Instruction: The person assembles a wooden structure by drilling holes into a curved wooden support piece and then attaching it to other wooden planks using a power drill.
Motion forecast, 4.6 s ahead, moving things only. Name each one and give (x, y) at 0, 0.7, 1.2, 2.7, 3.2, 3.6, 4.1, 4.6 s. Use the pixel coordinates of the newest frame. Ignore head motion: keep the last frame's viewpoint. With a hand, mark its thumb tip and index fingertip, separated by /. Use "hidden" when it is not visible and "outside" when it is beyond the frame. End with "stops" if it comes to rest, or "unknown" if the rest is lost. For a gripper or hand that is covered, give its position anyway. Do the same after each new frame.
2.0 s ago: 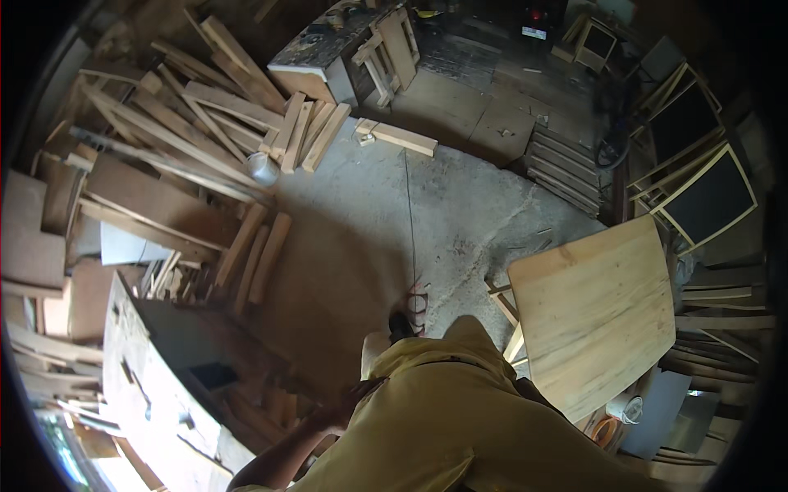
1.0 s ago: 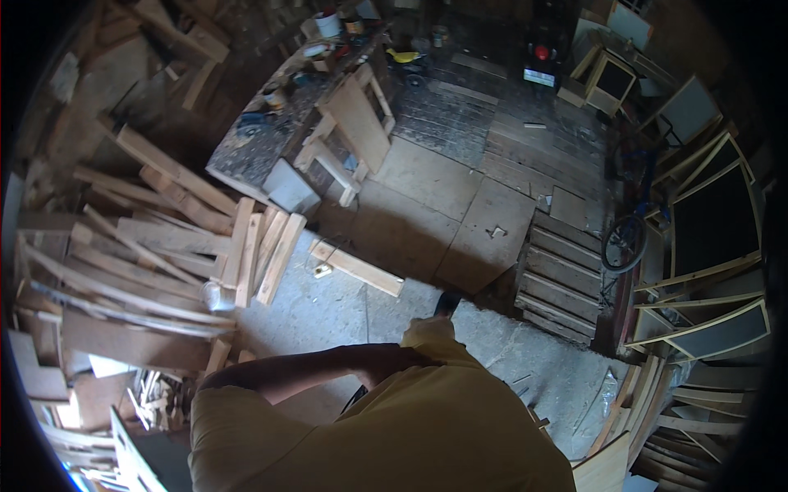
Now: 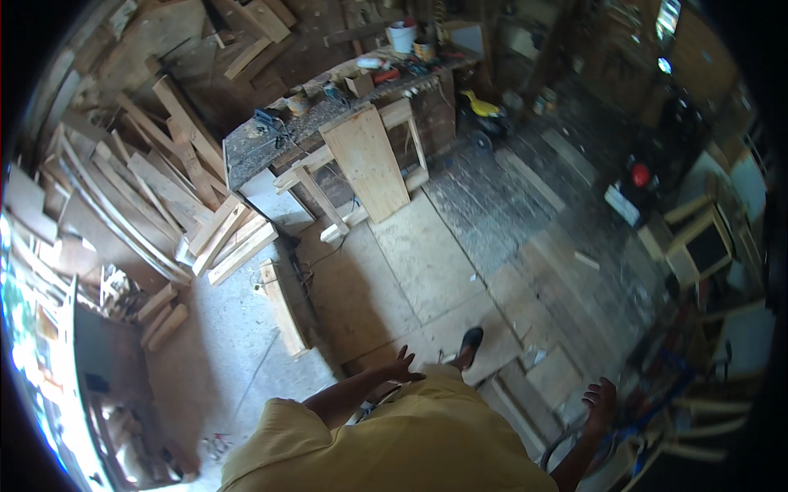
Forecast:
wooden panel with two rounded support arms: (347, 117) (347, 117) (347, 117) (361, 125) (367, 134) (361, 137) (354, 142) (357, 134)
wide pale wooden board: (367, 166) (367, 166) (367, 166) (368, 175) (369, 171) (362, 175) (352, 176) (351, 175)
open wooden leg frame: (351, 172) (351, 172) (351, 172) (363, 183) (362, 182) (357, 180) (352, 180) (351, 175)
left hand: (423, 377)/(411, 359) (506, 159)/(500, 159) (400, 131)/(393, 136) (369, 149)/(376, 153) (370, 150)/(377, 154) (365, 158)/(371, 162) (355, 165)/(360, 169) (354, 168)/(361, 172)
right hand: (602, 388)/(597, 382) (545, 206)/(546, 213) (507, 146)/(510, 148) (368, 123)/(368, 123) (374, 132)/(375, 132) (365, 134)/(367, 136) (356, 138)/(358, 141) (364, 133)/(364, 133)

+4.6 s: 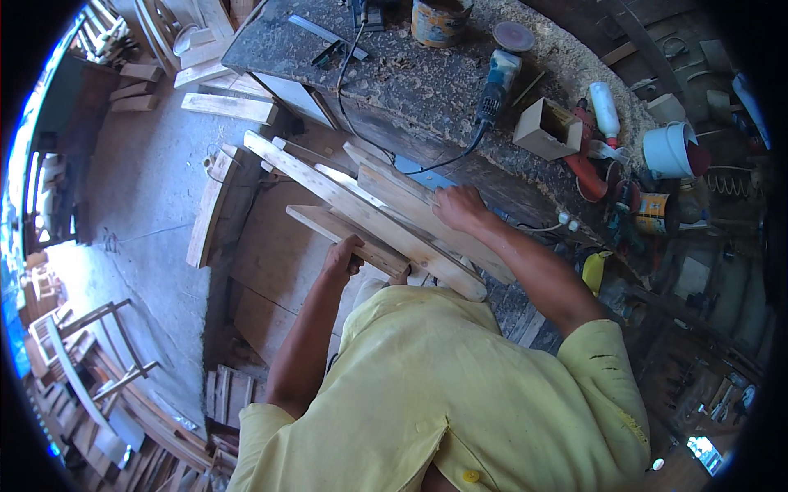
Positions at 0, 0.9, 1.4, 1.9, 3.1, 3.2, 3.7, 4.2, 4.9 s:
wooden panel with two rounded support arms: (419, 209) (528, 268) (569, 310) (575, 324) (433, 392) (408, 382) (224, 350) (236, 380) (394, 245)
wide pale wooden board: (345, 240) (359, 220) (405, 200) (427, 194) (430, 201) stops
open wooden leg frame: (363, 215) (376, 202) (412, 187) (437, 192) (445, 206) stops
left hand: (357, 240)/(360, 251) (377, 216)/(378, 226) (420, 166)/(422, 178) (442, 150)/(445, 163) (431, 381)/(421, 377) (387, 387)/(372, 386) (105, 468)/(92, 457) (158, 476)/(150, 473) (359, 406)/(341, 402)
right hand: (436, 207)/(442, 200) (560, 287)/(569, 280) (592, 330)/(599, 323) (599, 352)/(603, 342) (459, 378)/(462, 359) (489, 399)/(495, 374) (449, 251)/(450, 239) (392, 146)/(387, 140) outside

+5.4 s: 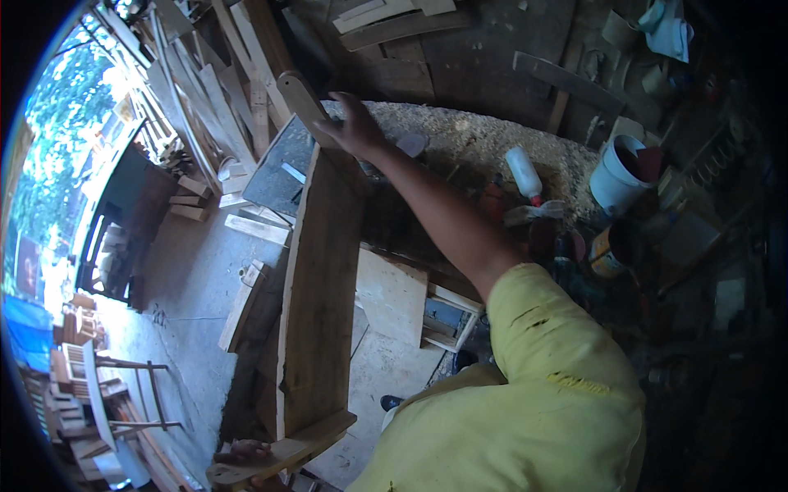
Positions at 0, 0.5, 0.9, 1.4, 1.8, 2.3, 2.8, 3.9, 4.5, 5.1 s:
wooden panel with two rounded support arms: (320, 289) (342, 302) (313, 331) (265, 331) (271, 343) (272, 343) (274, 344) (279, 338) stops
red power drill: (495, 203) (495, 203) (489, 210) (487, 203) (353, 166) (326, 142) (330, 133) (323, 121) stops
left hand: outside/(228, 450) outside/(315, 477) outside/(344, 473) outside/(361, 467) outside/(373, 462) (388, 490)/(377, 460) (393, 487)/(382, 459) (399, 479)/(388, 454) (406, 480)/(399, 450) (406, 476)/(398, 454)
right hand: (328, 118)/(342, 98) (484, 245)/(502, 215) (485, 239)/(497, 203) (489, 234)/(503, 180) (373, 213)/(353, 138) (348, 184)/(326, 113) (349, 172)/(329, 102) (345, 164)/(323, 91) (345, 161)/(319, 93) (343, 158)/(316, 89)

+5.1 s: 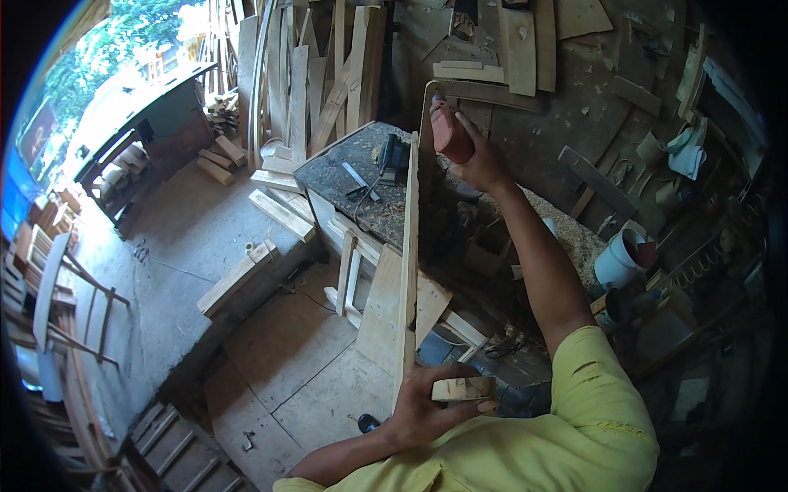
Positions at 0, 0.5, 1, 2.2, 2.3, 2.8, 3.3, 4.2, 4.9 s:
wooden panel with two rounded support arms: (410, 258) (410, 255) (410, 254) (395, 243) (386, 249) (356, 285) (338, 294) (293, 266) (281, 268)
red power drill: (449, 132) (447, 130) (446, 130) (460, 175) (467, 187) (493, 222) (426, 260) (278, 266) (268, 258)
left hand: (487, 406)/(481, 385) (487, 403)/(481, 386) (489, 401)/(482, 384) (465, 389)/(448, 370) (436, 377)/(417, 363) (287, 345)/(263, 348) (253, 351)/(230, 344) (240, 347)/(221, 340) (236, 342)/(219, 338)
right hand: (457, 167)/(461, 111) (454, 163)/(458, 108) (455, 165)/(457, 109) (471, 212)/(474, 149) (479, 229)/(486, 167) (498, 271)/(495, 247) (466, 306)/(445, 260) (305, 232)/(292, 243) (289, 240)/(279, 240)

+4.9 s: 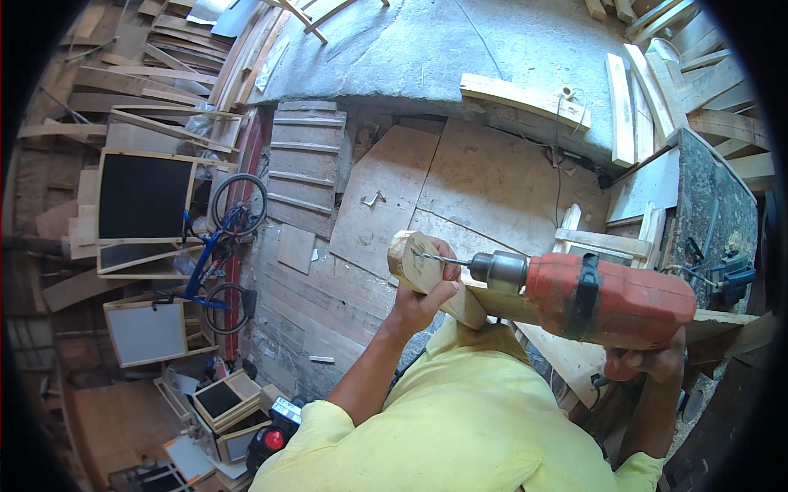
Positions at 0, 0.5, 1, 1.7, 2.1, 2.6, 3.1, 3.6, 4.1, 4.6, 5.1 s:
wooden panel with two rounded support arms: (591, 322) (587, 324) (564, 321) (568, 312) (567, 312) (573, 312) (563, 314) (613, 289) (615, 299) (625, 308) (624, 324)
red power drill: (601, 299) (601, 308) (604, 292) (599, 273) (598, 271) (595, 270) (574, 262) (670, 336) outside (605, 491) (623, 457)
left hand: (457, 286)/(446, 261) (451, 292)/(444, 264) (457, 276)/(455, 257) (455, 264)/(454, 254) (455, 265)/(452, 256) (453, 271)/(448, 245) (454, 262)/(452, 260) (424, 245)/(423, 214) (443, 211)/(448, 190) (426, 236)/(429, 214) (427, 262)/(417, 231)
right hand: (629, 367)/(632, 294) (622, 365)/(638, 296) (631, 355)/(634, 297) (628, 341)/(627, 286) (627, 345)/(625, 281) (618, 349)/(621, 284) (605, 335)/(607, 268) (655, 381)/(658, 338) outside (589, 471)/(615, 486) (607, 441)/(633, 456)

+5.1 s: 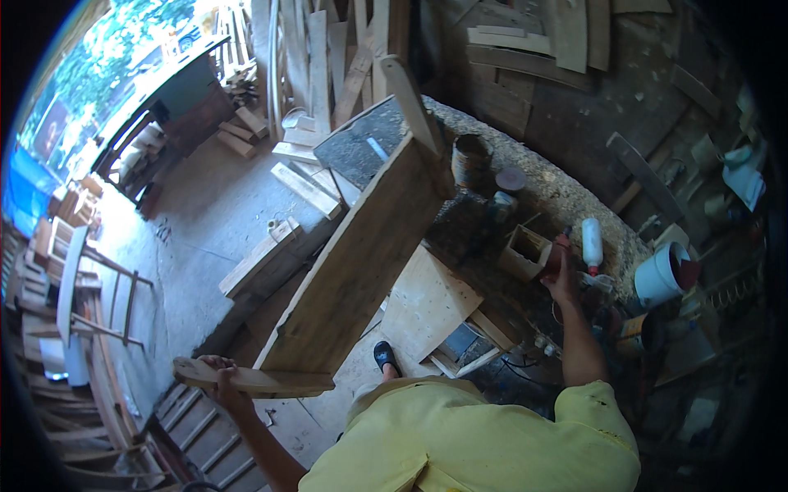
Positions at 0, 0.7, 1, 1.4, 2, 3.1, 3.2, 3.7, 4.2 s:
wooden panel with two rounded support arms: (357, 264) (358, 284) (363, 303) (306, 378) (184, 452) (353, 416) (389, 404) (466, 437) (469, 461)
red power drill: (558, 261) (561, 282) stops
left hand: (229, 370)/(210, 361) (259, 399)/(236, 391) (296, 422)/(273, 417) (226, 451)/(214, 441) (175, 439)/(143, 410) outside outside (436, 295)/(443, 270) (433, 292)/(445, 266)
right hand: (542, 282)/(565, 249) (500, 158)/(494, 161) (432, 134)/(434, 125) (308, 220)/(320, 188) (400, 321)/(414, 328) (392, 458)/(410, 436) (418, 461)/(437, 440) outside/(488, 490) outside

